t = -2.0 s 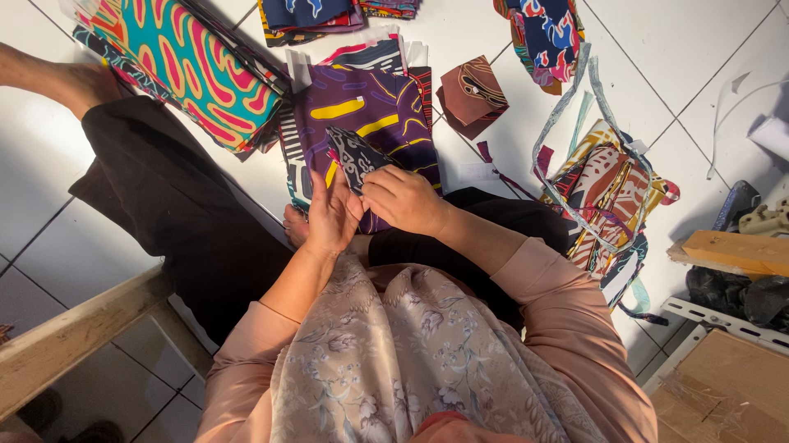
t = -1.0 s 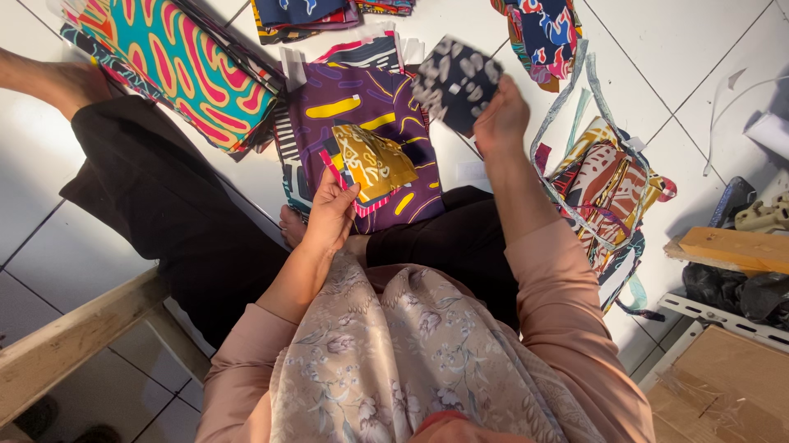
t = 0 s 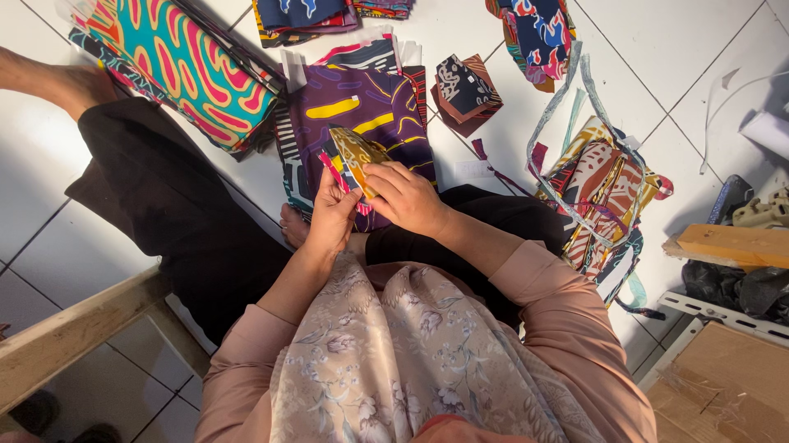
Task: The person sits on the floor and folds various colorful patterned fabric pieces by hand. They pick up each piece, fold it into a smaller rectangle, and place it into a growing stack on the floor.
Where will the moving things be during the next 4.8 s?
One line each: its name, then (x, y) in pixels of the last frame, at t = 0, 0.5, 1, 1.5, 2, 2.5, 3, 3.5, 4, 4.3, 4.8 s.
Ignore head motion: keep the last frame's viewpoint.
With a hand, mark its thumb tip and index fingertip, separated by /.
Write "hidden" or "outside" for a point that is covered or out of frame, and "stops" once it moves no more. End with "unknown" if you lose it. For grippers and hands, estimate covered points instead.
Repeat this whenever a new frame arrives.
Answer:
mustard fabric piece with white pattern: (357, 158) (399, 130) (446, 95) (481, 70) (469, 83) (469, 83) (469, 83) hidden hidden hidden hidden
navy and green fabric piece with pale blue lines: hidden (363, 162) (363, 160) (367, 161) (354, 145) (405, 133) (423, 120) (465, 92) (465, 92) (465, 92) hidden
navy fabric piece with yellow stripes: hidden hidden hidden hidden hidden (362, 169) (363, 167) (351, 155) (396, 138) (402, 131) (476, 78)
pink fabric piece with white stripes: (330, 170) (333, 171) (330, 172) (329, 174) (328, 163) (333, 171) (333, 171) (331, 162) (364, 176) (364, 175) (321, 174)
left hand: (360, 189)/(347, 155) (356, 189)/(345, 154) (351, 188)/(342, 155) (349, 186)/(346, 155) (338, 179)/(344, 157) (344, 177)/(352, 156) (342, 178)/(350, 157) (341, 180)/(346, 156) (353, 193)/(352, 167) (351, 194)/(352, 164) (315, 175)/(317, 155)
right hand: (373, 199)/(371, 180) (437, 129)/(427, 122) (500, 81)/(479, 69) (521, 65)/(518, 54) (374, 204)/(368, 181) (442, 121)/(428, 98) (467, 106)/(450, 86) (399, 175)/(399, 152) (431, 127)/(417, 120) (439, 117)/(427, 113) (520, 68)/(510, 60)

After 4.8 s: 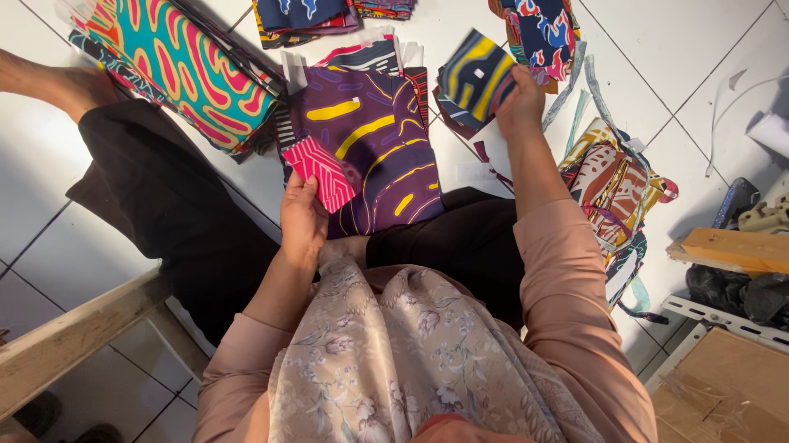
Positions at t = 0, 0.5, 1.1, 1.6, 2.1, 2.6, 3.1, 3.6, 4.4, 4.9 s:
navy fabric piece with yellow stripes: (476, 76) (467, 90) (467, 90) (467, 90) (467, 90) (467, 90) (467, 90) hidden hidden hidden
pink fabric piece with white stripes: (320, 172) (332, 165) (345, 160) (386, 144) (395, 132) (361, 149) (371, 137) (479, 54) hidden hidden
navy fabric piece with white stripes: hidden hidden hidden (350, 171) (354, 169) (364, 168) (370, 179) (463, 92) (469, 80) (457, 91)
left hand: (314, 173)/(316, 154) (317, 170)/(325, 152) (348, 203)/(336, 148) (351, 198)/(335, 149) (349, 198)/(337, 151) (343, 190)/(321, 144) (354, 189)/(353, 167) (350, 195)/(340, 170) (339, 209)/(323, 175) (334, 208)/(318, 174)
right hand: (520, 66)/(509, 58) (368, 208)/(364, 189) (369, 191)/(363, 185) (425, 135)/(415, 134) (438, 128)/(427, 126) (378, 166)/(365, 153) (402, 153)/(389, 144) (490, 82)/(484, 68) (443, 97)/(459, 59) (463, 92)/(480, 71)

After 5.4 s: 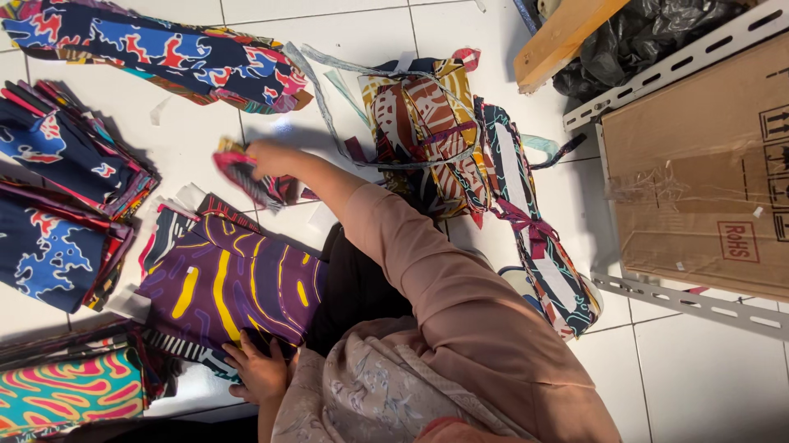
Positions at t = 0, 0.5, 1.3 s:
navy fabric piece with white stripes: (255, 176) (263, 154) (250, 159)
small stack of brown patterned fabric pieces: (261, 181) (281, 165) (271, 164)
left hand: (274, 336)/(237, 328) (240, 332)/(212, 334) (243, 332)/(237, 326)
right hand: (252, 174)/(249, 160) (278, 143)/(267, 108) (269, 339)/(253, 331)

